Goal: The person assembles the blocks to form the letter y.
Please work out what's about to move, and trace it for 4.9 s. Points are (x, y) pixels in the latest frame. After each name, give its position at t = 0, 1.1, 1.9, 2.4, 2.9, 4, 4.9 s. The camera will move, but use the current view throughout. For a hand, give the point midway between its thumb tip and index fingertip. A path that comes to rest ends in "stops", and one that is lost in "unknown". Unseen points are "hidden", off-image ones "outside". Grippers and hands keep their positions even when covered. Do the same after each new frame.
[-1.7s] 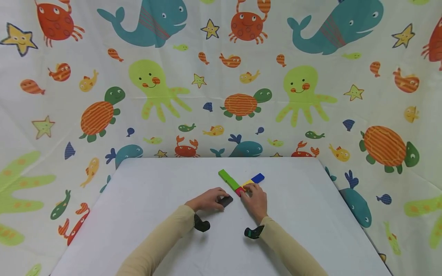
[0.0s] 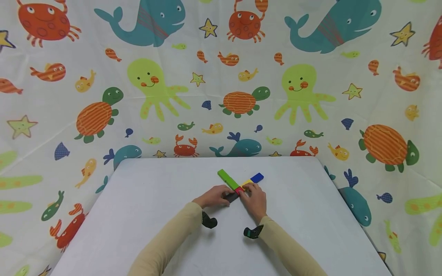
dark gray block: hidden hidden hidden hidden (189, 222) (195, 219) (202, 217)
left hand: (229, 200) (229, 200) (229, 200) (226, 200) (204, 209) (194, 220) (200, 220)

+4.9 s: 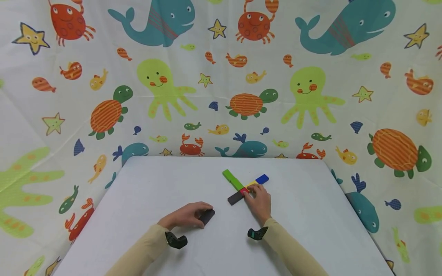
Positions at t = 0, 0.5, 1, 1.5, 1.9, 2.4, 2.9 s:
dark gray block: (207, 216) (215, 210) (222, 207) (224, 206) (224, 206) (224, 205) hidden
left hand: (205, 218) (213, 211) (220, 210) (221, 208) stops

